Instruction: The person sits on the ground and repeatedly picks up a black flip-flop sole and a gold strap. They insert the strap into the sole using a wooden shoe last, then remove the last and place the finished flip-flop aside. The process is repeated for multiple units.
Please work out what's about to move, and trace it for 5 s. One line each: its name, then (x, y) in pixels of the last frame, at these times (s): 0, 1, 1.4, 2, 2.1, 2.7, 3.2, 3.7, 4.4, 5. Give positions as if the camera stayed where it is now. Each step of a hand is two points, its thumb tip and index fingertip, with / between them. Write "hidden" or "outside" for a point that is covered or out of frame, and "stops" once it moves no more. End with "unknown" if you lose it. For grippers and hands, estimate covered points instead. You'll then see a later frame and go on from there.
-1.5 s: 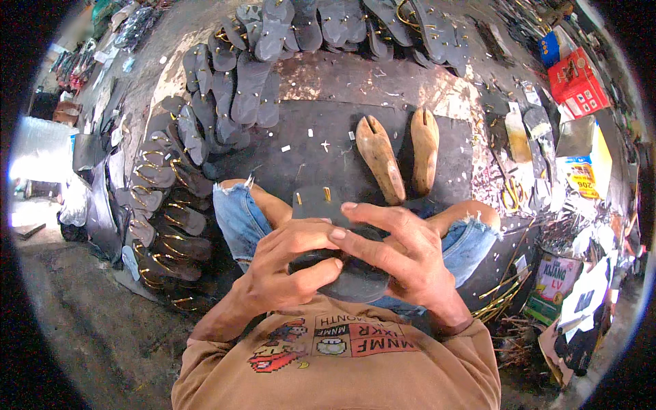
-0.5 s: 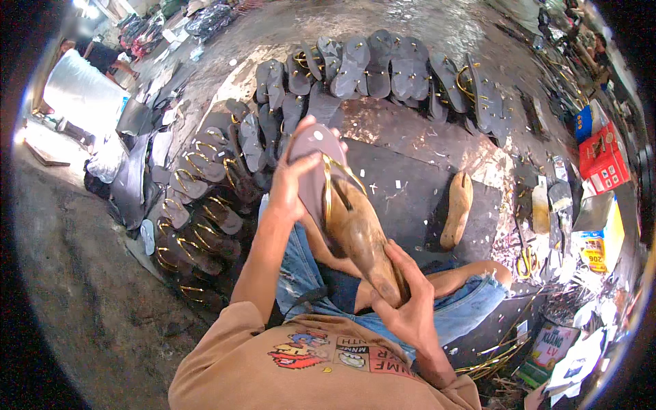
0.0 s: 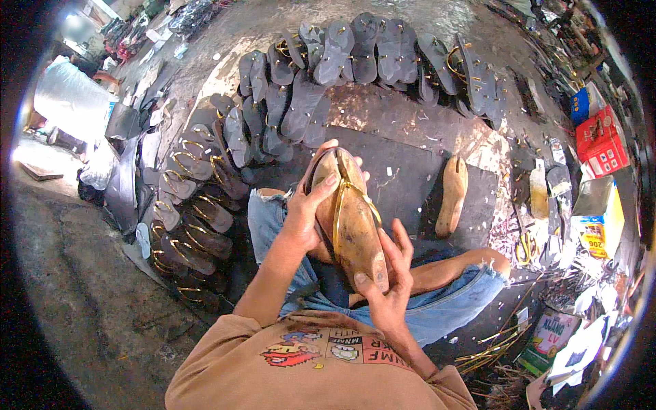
flip-flop with gold strap: (333, 215) (358, 268) (370, 231) (362, 246) (362, 231) (350, 163) (355, 211) (139, 240) hidden hidden
flip-flop with gold strap: hidden hidden hidden hidden hidden hidden hidden (340, 54) (350, 125) (378, 262)
wooden shoe last: (354, 220) (326, 281) (357, 243) (399, 260) (388, 248) (353, 214) (422, 200) stops
left hand: (330, 177)/(334, 143) (286, 293)/(336, 277) (367, 271)/(349, 231) (339, 282)/(349, 290) (351, 284)/(361, 291) (319, 203)/(328, 191) (325, 246)/(310, 210) (159, 255)/(158, 253) (291, 232)/(257, 188) (359, 277)/(381, 255)
right hand: (356, 279)/(378, 235) (371, 315)/(365, 326) (377, 280)/(381, 259) (387, 335)/(388, 280) (373, 338)/(395, 270) (345, 275)/(389, 223) (395, 185)/(391, 178) (351, 91)/(348, 63) (409, 159)/(406, 155) (399, 275)/(397, 251)

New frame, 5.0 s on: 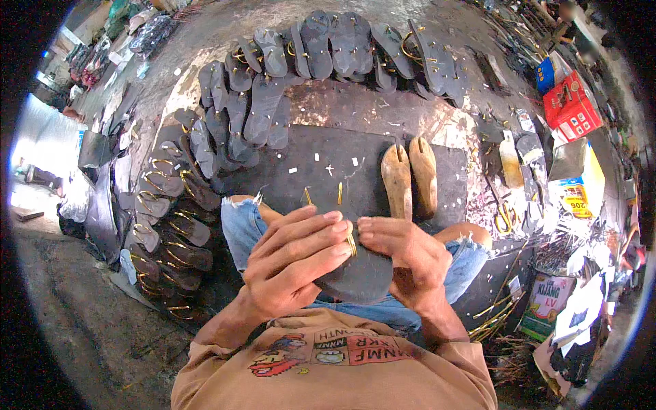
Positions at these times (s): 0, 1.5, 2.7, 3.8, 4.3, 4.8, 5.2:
flip-flop with gold strap: (348, 246) (281, 185) (330, 257) (334, 230) (336, 187) (310, 199) (255, 226)
wooden shoe last: (397, 182) (320, 224) (310, 280) (371, 246) (346, 191) (383, 186) (388, 182)
left hand: (333, 265)/(347, 238) (268, 153)/(264, 125) (275, 281)/(326, 262) (332, 290)/(345, 291) (314, 222)/(326, 207) (306, 228)/(282, 199) (245, 265)/(237, 250)
right hand: (374, 258)/(366, 233) (354, 280)/(355, 230) (361, 296)/(348, 306) (367, 324)/(364, 264) (328, 255)/(371, 199) (375, 194)/(386, 167) (265, 194)/(264, 176)

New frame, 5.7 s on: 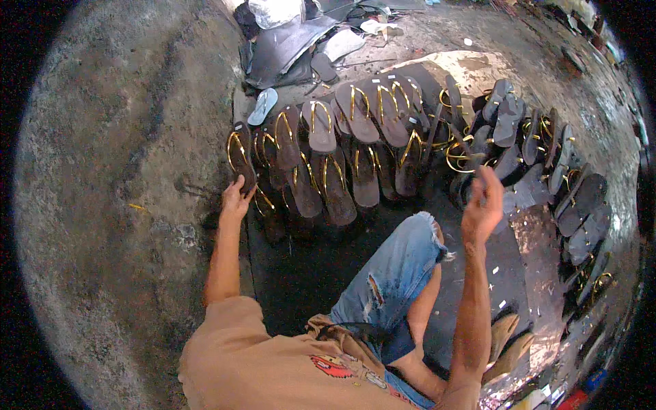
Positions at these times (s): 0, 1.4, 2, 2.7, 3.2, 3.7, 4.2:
flip-flop with gold strap: (463, 154) (468, 399) (492, 310) (482, 324) (461, 336) (451, 373) (486, 348)
wooden shoe last: (511, 357) (511, 357) (509, 350) (475, 346) (442, 326) (424, 365) (472, 350)
left hand: (239, 175)/(241, 175) (458, 384)/(481, 398) (520, 276)/(536, 265) (515, 282)/(524, 269) (454, 321)/(453, 325) (413, 393)/(436, 379) (458, 380)/(473, 337)
right hand: (478, 186)/(482, 171) (458, 400)/(495, 392) (496, 363)/(509, 364) (442, 383)/(477, 376) (451, 375)/(456, 361) (406, 393)/(393, 397) (416, 388)/(469, 374)

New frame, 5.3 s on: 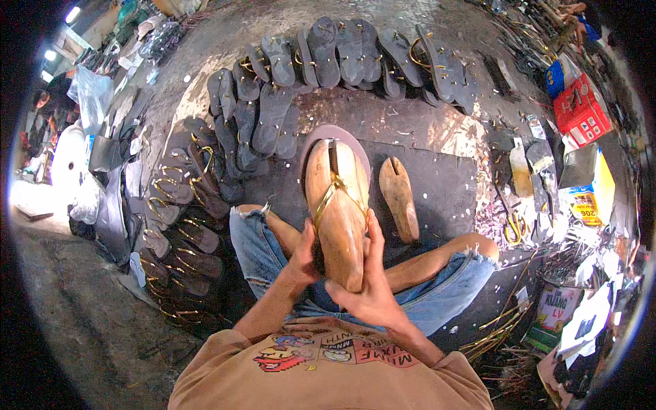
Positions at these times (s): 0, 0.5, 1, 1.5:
flip-flop with gold strap: (334, 195) (322, 194) (364, 229) (347, 255)
wooden shoe last: (338, 213) (448, 186) (438, 173) (438, 173)
left hand: (305, 218)/(343, 213) (293, 199)/(335, 198) (343, 280)/(359, 254) (314, 286)/(313, 267)
right hand: (332, 286)/(377, 215) (431, 204)/(451, 175) (378, 209)/(389, 150) (370, 213)/(369, 202)

